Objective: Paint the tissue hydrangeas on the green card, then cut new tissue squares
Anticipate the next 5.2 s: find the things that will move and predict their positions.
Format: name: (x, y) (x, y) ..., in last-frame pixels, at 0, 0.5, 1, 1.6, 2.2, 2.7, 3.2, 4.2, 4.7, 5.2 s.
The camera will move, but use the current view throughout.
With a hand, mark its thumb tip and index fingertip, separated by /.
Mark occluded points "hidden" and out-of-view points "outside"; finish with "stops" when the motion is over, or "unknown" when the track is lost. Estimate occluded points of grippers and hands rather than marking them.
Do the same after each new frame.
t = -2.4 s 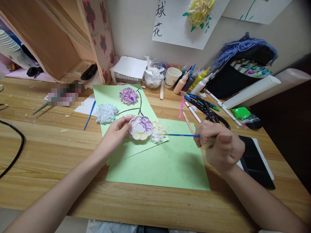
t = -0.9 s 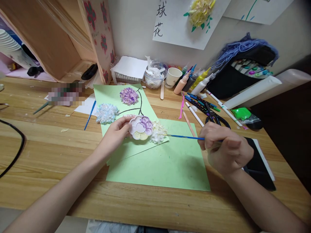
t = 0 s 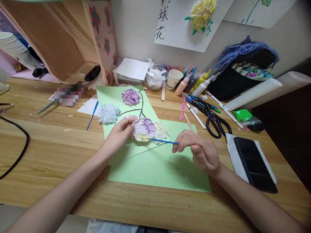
blue paintbrush: (166, 142) (187, 131) (186, 131) (183, 131) (181, 132) (168, 141) (168, 138) (183, 136) (184, 134) (168, 139)
right hand: (197, 147)/(180, 153) (232, 128)/(205, 138) (224, 132)/(200, 140) (216, 132)/(196, 141) (213, 132)/(195, 142) (203, 150)/(183, 154) (206, 145)/(184, 151) (220, 139)/(197, 148) (226, 137)/(202, 146) (200, 145)/(181, 152)

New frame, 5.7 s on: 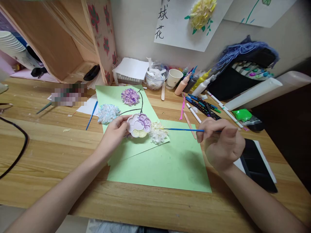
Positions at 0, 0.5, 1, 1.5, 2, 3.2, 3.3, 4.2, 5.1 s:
blue paintbrush: (185, 129) (179, 135) (180, 134) (179, 134) (176, 134) (166, 140) (166, 140) (190, 126) (189, 133)
right hand: (231, 128)/(205, 139) (215, 136)/(196, 146) (214, 135)/(195, 146) (213, 135)/(194, 145) (208, 135)/(191, 145) (200, 146)/(181, 153) (199, 146)/(181, 154) (237, 125)/(210, 136) (227, 128)/(208, 143)

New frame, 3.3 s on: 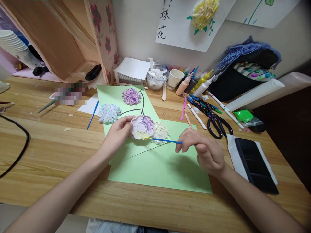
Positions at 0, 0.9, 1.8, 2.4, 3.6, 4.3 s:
blue paintbrush: (168, 140) (191, 127) (190, 133) (191, 133) (188, 133) (176, 135)
right hand: (200, 147)/(182, 154) (240, 126)/(212, 137) (229, 129)/(210, 144) (228, 129)/(208, 143) (222, 130)/(205, 145) (216, 138)/(194, 147)

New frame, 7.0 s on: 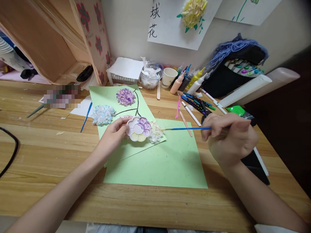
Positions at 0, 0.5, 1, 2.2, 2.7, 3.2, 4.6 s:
white flower-shaped paint palette: (138, 129) (138, 128) (138, 128) (139, 130) (139, 129) (129, 120) (131, 122)
blue paintbrush: (190, 128) (183, 130) (185, 130) (162, 137) (162, 136) (177, 132) (164, 137)
left hand: (131, 125)/(134, 118) (132, 124)/(134, 117) (131, 124)/(134, 118) (131, 127)/(135, 119) (132, 126)/(135, 119) (122, 118)/(124, 112) (124, 121)/(127, 114)
right hand: (238, 122)/(210, 137) (215, 124)/(199, 140) (218, 124)/(202, 140) (192, 139)/(177, 149) (189, 138)/(176, 148) (216, 130)/(197, 143) (188, 142)/(178, 151)

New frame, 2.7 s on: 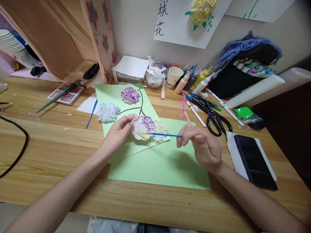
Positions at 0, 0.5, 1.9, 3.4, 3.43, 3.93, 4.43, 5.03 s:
white flower-shaped paint palette: (143, 127) (133, 118) (136, 120) (137, 122) (137, 122) (137, 121) (140, 125) (141, 127)
blue paintbrush: (167, 135) (183, 131) (169, 136) (173, 134) (172, 134) (177, 135) (169, 138) (165, 139)
left hand: (136, 124)/(139, 117) (126, 116)/(129, 110) (129, 118)/(131, 112) (129, 119)/(133, 112) (129, 119)/(133, 112) (130, 118)/(133, 112) (132, 121)/(136, 115) (134, 123)/(139, 116)
right hand: (195, 137)/(181, 147) (224, 130)/(203, 143) (194, 142)/(183, 151) (202, 139)/(188, 147) (202, 138)/(188, 147) (206, 139)/(191, 148) (200, 154)/(181, 157) (195, 149)/(180, 155)

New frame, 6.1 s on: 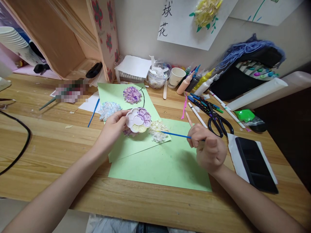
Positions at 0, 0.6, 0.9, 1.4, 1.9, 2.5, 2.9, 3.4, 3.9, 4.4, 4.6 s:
white flower-shaped paint palette: (138, 120) (139, 120) (139, 121) (139, 121) (139, 121) (141, 123) (143, 125) (144, 127) (135, 117) stops
blue paintbrush: (177, 135) (175, 137) (179, 137) (177, 137) (177, 139) (177, 138) (167, 137) (170, 136) (183, 134) (180, 137) (180, 136)
left hand: (132, 117)/(134, 111) (132, 117)/(135, 111) (132, 117)/(134, 111) (132, 117)/(134, 111) (132, 117)/(134, 111) (133, 119)/(137, 113) (137, 121)/(139, 115) (137, 122)/(141, 116) (128, 114)/(130, 108) stops
right hand: (210, 138)/(195, 150) (206, 140)/(193, 151) (211, 139)/(196, 151) (213, 142)/(197, 152) (211, 145)/(194, 154) (225, 153)/(195, 158) (202, 141)/(184, 151) (205, 132)/(189, 145) (226, 125)/(208, 146) (216, 133)/(201, 149) (217, 136)/(202, 150)

